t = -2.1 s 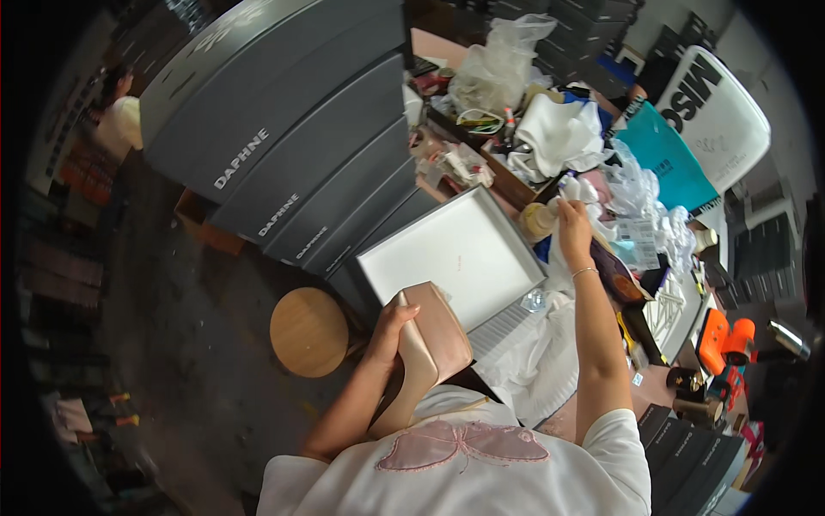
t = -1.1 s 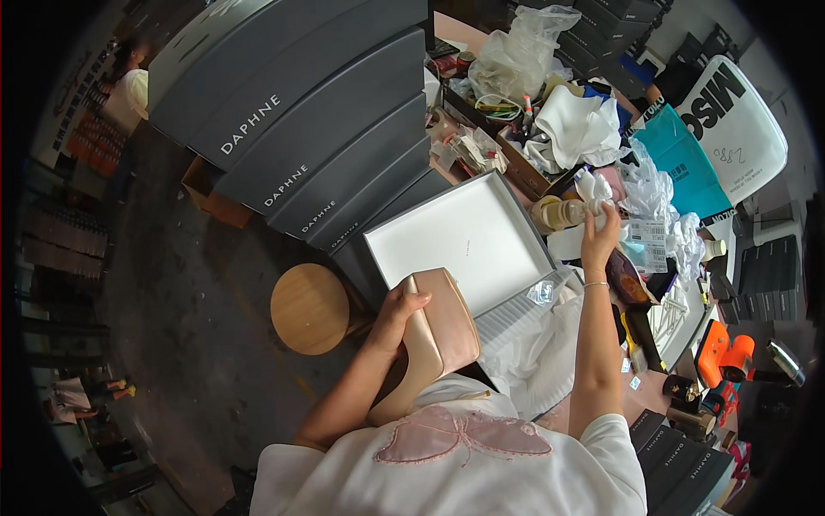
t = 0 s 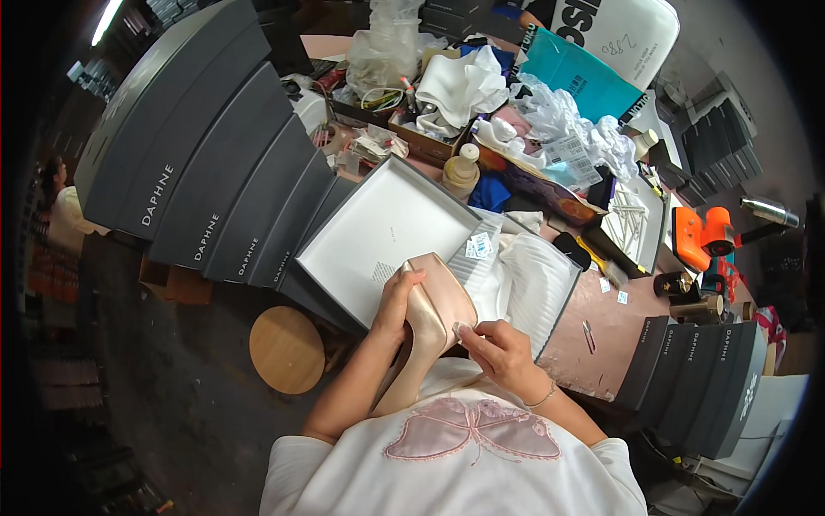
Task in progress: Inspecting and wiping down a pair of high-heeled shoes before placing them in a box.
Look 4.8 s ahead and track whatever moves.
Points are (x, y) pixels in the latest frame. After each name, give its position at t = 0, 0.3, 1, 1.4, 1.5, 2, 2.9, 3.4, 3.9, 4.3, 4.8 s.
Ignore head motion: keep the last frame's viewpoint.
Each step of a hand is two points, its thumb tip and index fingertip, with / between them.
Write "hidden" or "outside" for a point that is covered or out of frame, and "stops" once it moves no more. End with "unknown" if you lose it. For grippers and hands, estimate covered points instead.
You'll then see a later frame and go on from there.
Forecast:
champagne satin high-heeled shoe: (433, 316) (444, 321) (442, 322) (449, 324) (448, 324) (442, 320) (429, 321) (422, 318) (428, 322) (431, 326) (444, 331)
small white wiping cloth: (462, 332) (467, 308) (479, 319) (475, 290) (474, 295) (469, 319) (458, 359) (452, 339) (457, 309) (462, 319) (463, 315)
left hand: (418, 272)/(430, 265) (437, 274)/(446, 266) (440, 281)/(448, 273) (443, 279)/(453, 271) (440, 278)/(449, 270) (425, 264)/(451, 274) (410, 266)/(427, 269) (402, 271)/(420, 271) (412, 280)/(427, 275) (422, 283)/(433, 274) (429, 283)/(441, 278)
right hand: (470, 343)/(461, 329) (478, 328)/(467, 313) (487, 326)/(480, 311) (487, 317)/(480, 300) (485, 324)/(478, 308) (472, 323)/(462, 306) (472, 367)/(462, 353) (460, 353)/(453, 338) (463, 335)/(458, 324) (468, 336)/(463, 326) (464, 313)/(460, 304)

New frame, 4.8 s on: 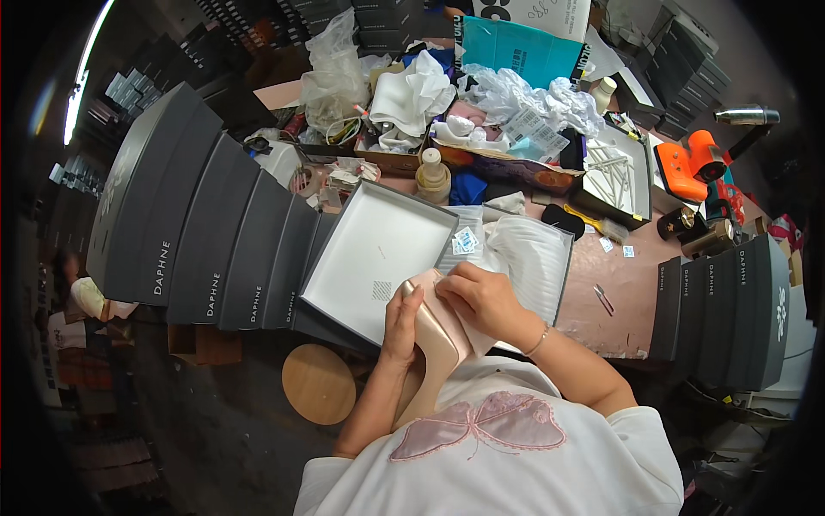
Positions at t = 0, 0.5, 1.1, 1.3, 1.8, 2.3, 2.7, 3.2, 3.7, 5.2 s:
champagne satin high-heeled shoe: (442, 330) (434, 333) (429, 330) (432, 330) (421, 324) (423, 326) (420, 323) (422, 325) (431, 323) (433, 322)
small white wiping cloth: (451, 311) (451, 307) (451, 331) (452, 329) (454, 325) hidden hidden hidden (467, 331) hidden
left hand: (414, 290)/(427, 282) (411, 289)/(424, 287) (398, 284)/(420, 281) (404, 286)/(420, 282) (390, 282)/(413, 282) (392, 286)/(415, 284) (391, 284)/(415, 283) (394, 288)/(413, 283) (406, 284)/(418, 276) (408, 287)/(420, 278)
right hand: (452, 308)/(445, 301) (458, 314)/(452, 308) (456, 331)/(446, 323) (452, 331)/(441, 320) (464, 342)/(455, 328) (456, 335)/(450, 325) (458, 339)/(451, 329) (456, 355)/(449, 347) (476, 336)/(471, 327) (494, 277)/(492, 274)

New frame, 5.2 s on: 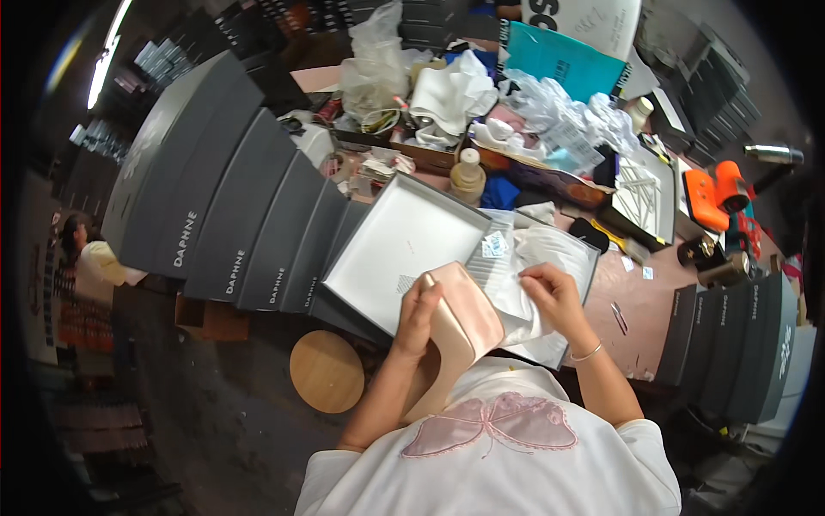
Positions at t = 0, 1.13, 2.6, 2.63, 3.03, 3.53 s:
champagne satin high-heeled shoe: (459, 322) (498, 293) (489, 333) (489, 333) (491, 326) (489, 324)
clear plastic bag with barcode label: (570, 146) (570, 146) (554, 155) (553, 155) (559, 148) (541, 162)
left hand: (439, 284)/(451, 277) (486, 310)/(490, 263) (481, 341)/(474, 323) (480, 342)/(473, 323) (487, 335)/(474, 316) (482, 335)/(474, 317)
right hand: (522, 284)/(520, 281) (619, 308)/(615, 297) (543, 167)/(551, 182) (540, 166)/(548, 182) (557, 168)/(563, 159) (528, 175)/(532, 181)

